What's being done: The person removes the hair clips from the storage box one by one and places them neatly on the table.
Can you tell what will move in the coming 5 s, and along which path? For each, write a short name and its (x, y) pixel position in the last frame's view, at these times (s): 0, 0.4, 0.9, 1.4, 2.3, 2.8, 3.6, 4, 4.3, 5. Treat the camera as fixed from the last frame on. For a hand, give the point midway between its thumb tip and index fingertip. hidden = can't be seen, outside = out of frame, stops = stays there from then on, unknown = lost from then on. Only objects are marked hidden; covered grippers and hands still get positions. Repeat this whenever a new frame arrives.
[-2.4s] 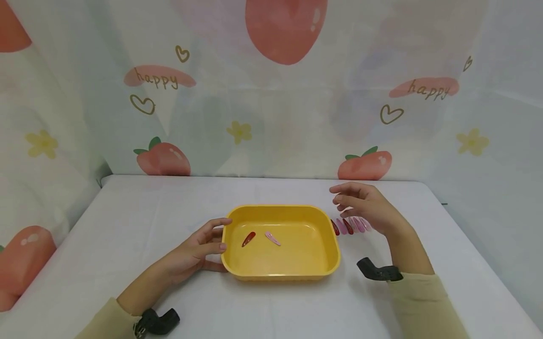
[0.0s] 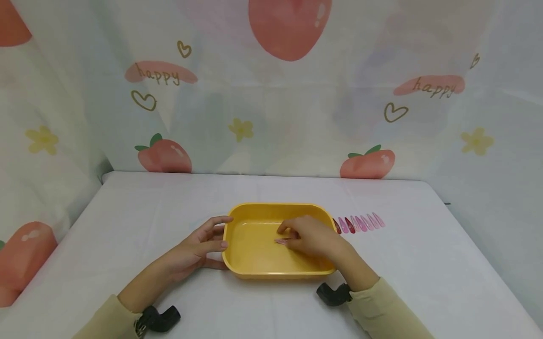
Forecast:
red hair clip: (287, 234) (284, 233) (289, 219) (280, 220) (287, 206) (303, 196) (332, 202) (344, 200) (353, 198) (377, 195)
right hand: (291, 239) (295, 234) (297, 224) (290, 215) (301, 204) (308, 194) (339, 195) (349, 193) (358, 189) (383, 187)

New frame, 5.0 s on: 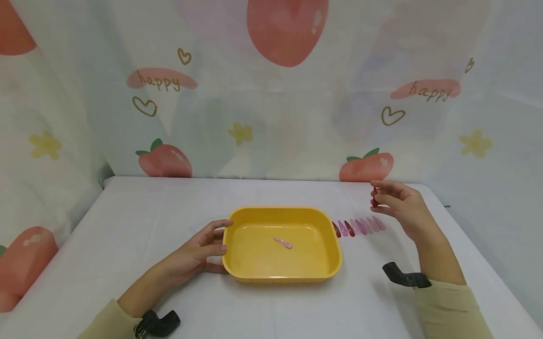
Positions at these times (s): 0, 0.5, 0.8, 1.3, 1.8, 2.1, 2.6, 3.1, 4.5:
red hair clip: (375, 197) (387, 210) (386, 221) stops
right hand: (381, 190) (392, 201) (390, 213) (388, 209) (359, 198) (337, 202) (301, 207) (289, 225) (288, 239)

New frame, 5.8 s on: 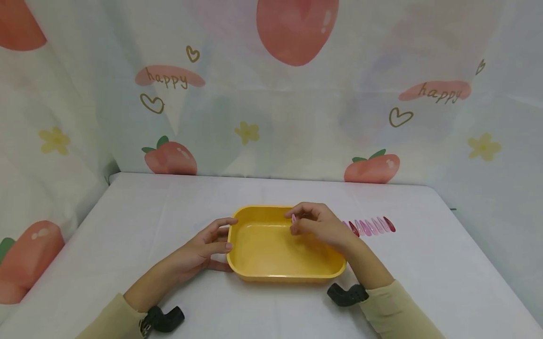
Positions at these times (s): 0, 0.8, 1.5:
pink hair clip: (294, 221) (335, 201) hidden
right hand: (299, 220) (340, 195) unknown

